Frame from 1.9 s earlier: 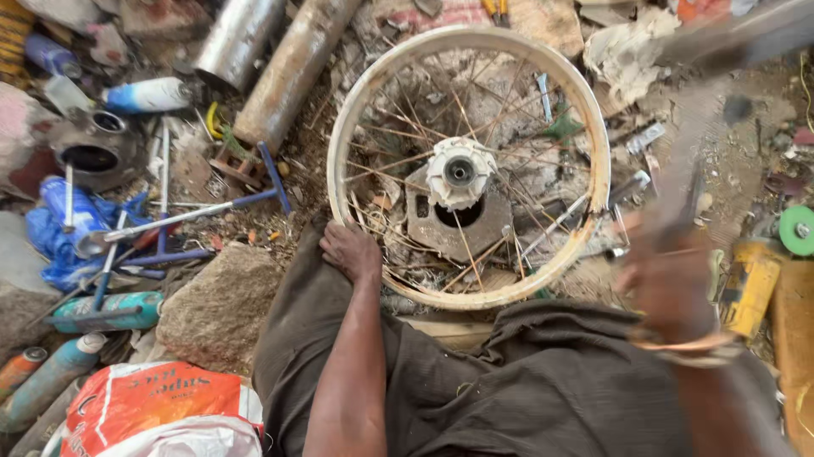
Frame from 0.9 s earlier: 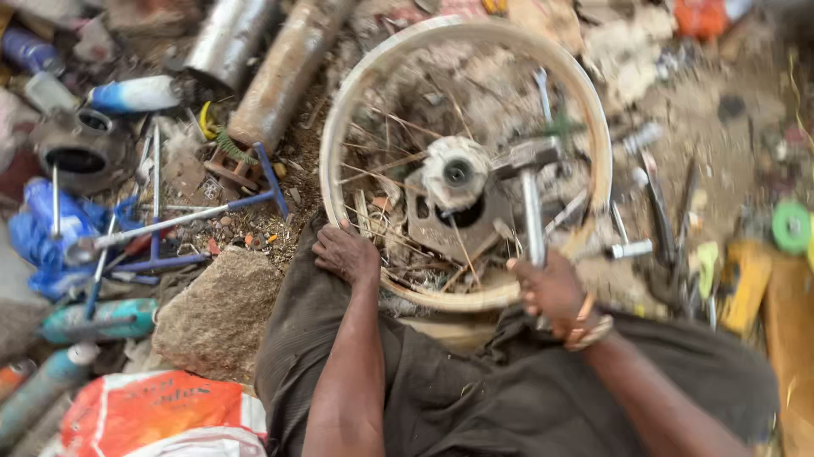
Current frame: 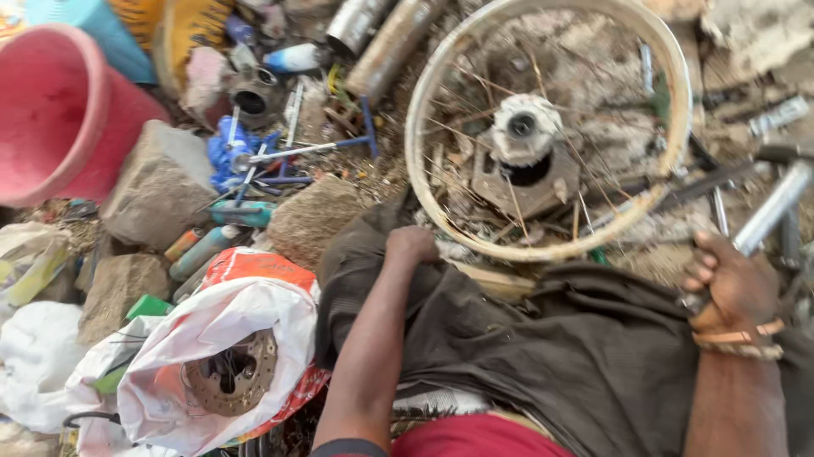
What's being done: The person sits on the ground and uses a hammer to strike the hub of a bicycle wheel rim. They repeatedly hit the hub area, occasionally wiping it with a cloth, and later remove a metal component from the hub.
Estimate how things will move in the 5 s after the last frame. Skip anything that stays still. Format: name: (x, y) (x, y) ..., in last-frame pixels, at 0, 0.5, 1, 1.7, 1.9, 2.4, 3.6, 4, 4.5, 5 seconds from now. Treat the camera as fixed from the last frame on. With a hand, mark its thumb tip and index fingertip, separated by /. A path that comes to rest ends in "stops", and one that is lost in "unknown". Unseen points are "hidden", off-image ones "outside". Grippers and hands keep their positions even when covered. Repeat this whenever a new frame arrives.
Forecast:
steel hammer: (782, 197) (784, 195) (730, 174) (700, 171) (631, 162) hidden hidden (751, 123) (615, 165) (635, 165)
spoked wheel rim: (548, 127) (547, 127) (543, 134) (538, 148) (539, 148) (540, 150) (530, 144) (532, 145) (529, 146) (530, 139)
white metal wheel hub: (524, 128) (524, 128) (533, 127) (532, 148) (531, 147) (533, 151) (530, 147) (531, 146) (531, 150) (526, 142)
left hand: (446, 252)/(436, 244) (461, 173)/(444, 163) (554, 154)/(513, 91) (503, 127)/(493, 122) (502, 124)/(500, 126) (511, 129)/(500, 123) (502, 121)/(485, 108) (509, 130)/(491, 113) (518, 139)/(499, 120) (348, 176)/(351, 195)
right hand: (717, 245)/(726, 253) (694, 240)/(704, 246) (658, 230)/(665, 236) (640, 232)/(643, 244) (602, 218)/(601, 230) outside/(799, 156) outside (682, 210)/(691, 220) (576, 212)/(589, 215) (737, 202)/(745, 229)

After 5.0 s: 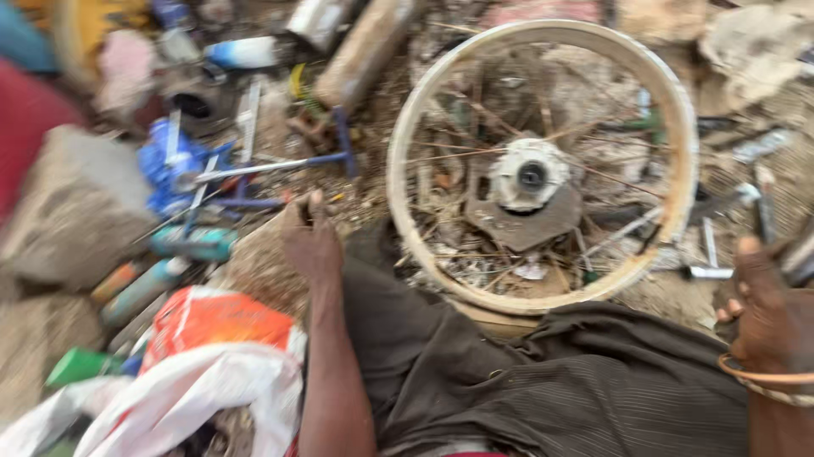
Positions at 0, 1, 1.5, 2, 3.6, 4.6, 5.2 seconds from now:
steel hammer: (626, 190) (671, 195) (632, 242) (632, 242) hidden (655, 265) (681, 259)
dirty beige patterned cloth: hidden hidden hidden hidden outside (439, 138) (438, 159)
left hand: (325, 199)/(327, 218) (470, 275)/(464, 258) (438, 241)/(432, 225) (451, 221)/(441, 203) outside (484, 144)/(435, 137) (500, 156)/(458, 118)
right hand: (743, 254)/(748, 282) (619, 259)/(668, 248) (798, 429)/(791, 419) outside outside (666, 256)/(687, 257) (674, 235)/(669, 232)

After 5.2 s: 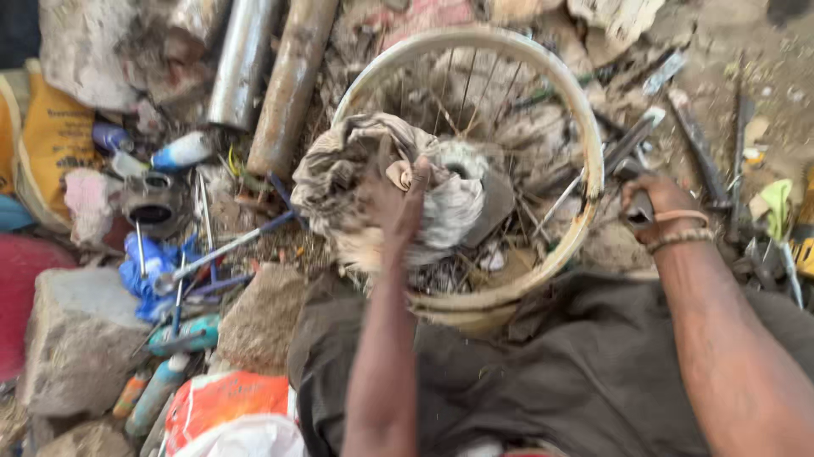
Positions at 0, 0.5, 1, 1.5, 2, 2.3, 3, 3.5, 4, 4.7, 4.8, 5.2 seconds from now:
steel hammer: (640, 203) (600, 135) (753, 144) (767, 188) (716, 186) (666, 145) (500, 183) (668, 185) (671, 141) (676, 61) (630, 111) (572, 151)
white metal wheel hub: (458, 171) (457, 173) (458, 169) (457, 169) (465, 172) (463, 173) (457, 176) (456, 171) (455, 167) (462, 154) (460, 158) (451, 169)
left hand: (427, 169)/(381, 148) (419, 171)/(415, 179) (419, 168)/(390, 158) (411, 161)/(389, 158) (423, 167)/(416, 178) (423, 171)/(394, 160) (421, 166)/(392, 156) (418, 168)/(389, 159) (419, 168)/(398, 158) (488, 160)/(425, 140) (483, 174)/(435, 147) (418, 197)/(403, 192)
right hand: (625, 184)/(623, 181) (560, 191)/(561, 184) (715, 97)/(720, 96) (715, 155)/(716, 161) (650, 196)/(655, 199) (549, 178)/(558, 178) (500, 231)/(511, 231) (554, 207)/(565, 207) (625, 145)/(632, 136) (596, 178)/(610, 188) (577, 213)/(585, 217) (553, 229)/(562, 231)

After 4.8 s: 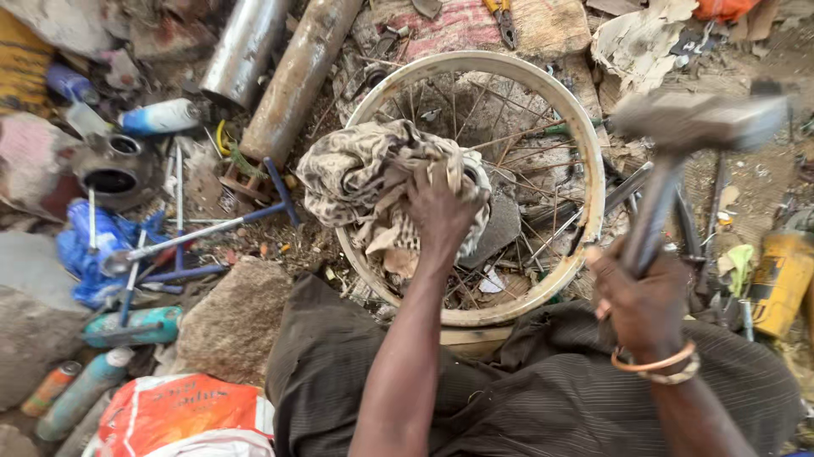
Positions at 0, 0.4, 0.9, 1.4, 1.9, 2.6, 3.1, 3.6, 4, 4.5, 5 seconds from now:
steel hammer: (668, 165) (597, 193) (516, 154) (507, 176) (669, 147) (542, 146) (505, 195) (538, 162) (569, 130) (650, 119) (687, 174)
white metal wheel hub: (470, 177) (458, 188) (471, 190) (473, 192) (478, 193) (480, 195) (480, 202) (478, 205) (476, 204) (470, 208) (470, 208)
dirty beige patterned cloth: (382, 184) (377, 207) (386, 203) (389, 203) (392, 203) (395, 203) (393, 204) (398, 200) (397, 199) (345, 249) (214, 262)
left hand: (490, 197)/(445, 163) (422, 210)/(404, 202) (429, 193)/(422, 192) (433, 195)/(431, 197) (441, 197)/(430, 191) (443, 196)/(436, 197) (439, 202)/(440, 209) (429, 211)/(428, 211) (397, 220)/(391, 209) (253, 277)/(262, 272) (242, 214)/(220, 200)
right hand: (595, 253)/(602, 258) (566, 264)/(572, 268) (517, 216)/(528, 231) (513, 211)/(519, 208) (538, 200)/(550, 197) (520, 225)/(531, 229) (511, 246)/(520, 254) (623, 181)/(623, 186) (552, 237)/(568, 243) (601, 229)/(617, 234) (629, 226)/(636, 224)

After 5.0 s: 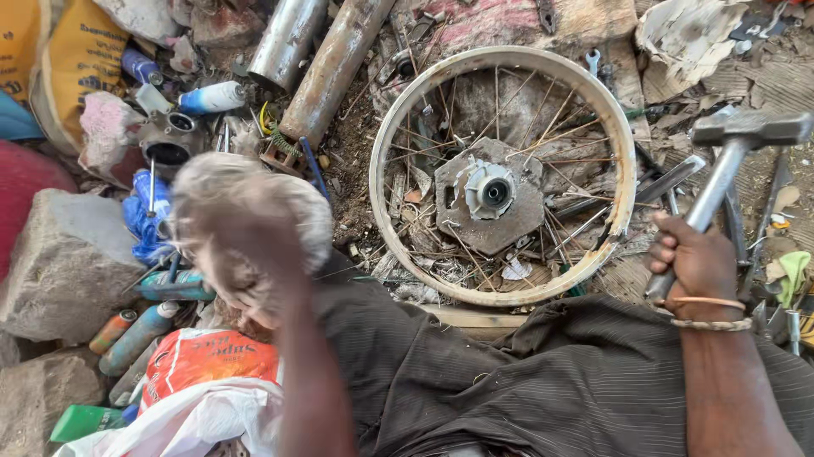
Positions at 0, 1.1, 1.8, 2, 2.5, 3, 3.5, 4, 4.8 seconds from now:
steel hammer: (728, 165) (683, 164) (498, 221) (561, 194) (640, 201) (689, 229) (645, 227) (610, 184) (578, 193)
white metal wheel hub: (491, 192) (336, 147) (350, 201) stops
dirty beige patterned cloth: (252, 228) (253, 214) (251, 209) (256, 210) (271, 214) stops
left hand: (277, 185)/(259, 171) (375, 169)/(316, 139) (322, 199)/(307, 198) (341, 189)/(337, 193) (494, 256)/(499, 255) (519, 243)/(511, 244) (507, 232)/(504, 204) (494, 245)/(464, 202) (506, 253)/(470, 199)
right hand: (660, 219)/(669, 217) (632, 219)/(640, 222) (519, 257)/(537, 267) (570, 252)/(587, 278) (613, 273)/(628, 278) (653, 268)/(657, 271) (615, 275)/(624, 277) (616, 258)/(624, 262) (596, 244)/(624, 256)

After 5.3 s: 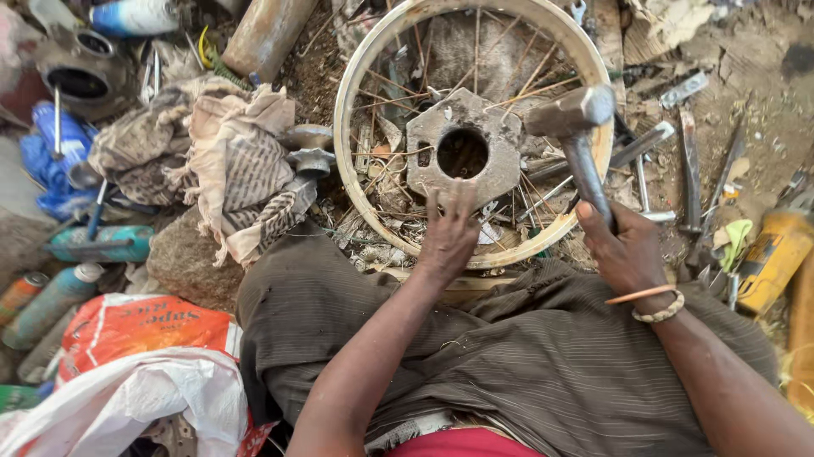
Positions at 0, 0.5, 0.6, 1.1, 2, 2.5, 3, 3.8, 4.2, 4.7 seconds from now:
steel hammer: (579, 146) (637, 122) (636, 119) (551, 154) (539, 165) (583, 135) (578, 145) (540, 154) (515, 189) (513, 185)
left hand: (463, 224)/(465, 228) (457, 214)/(450, 225) (452, 213)/(446, 218) (457, 208)/(422, 179) (466, 204)/(421, 163) (463, 210)/(422, 165) (460, 213)/(423, 166) (460, 216)/(417, 168) stops
right hand: (584, 206)/(586, 229) (622, 185)/(606, 219) (621, 186)/(606, 221) (558, 214)/(568, 231) (554, 222)/(567, 229) (572, 203)/(583, 215) (569, 207)/(582, 227) (558, 209)/(575, 235) (538, 227)/(561, 232) (541, 227)/(550, 217)

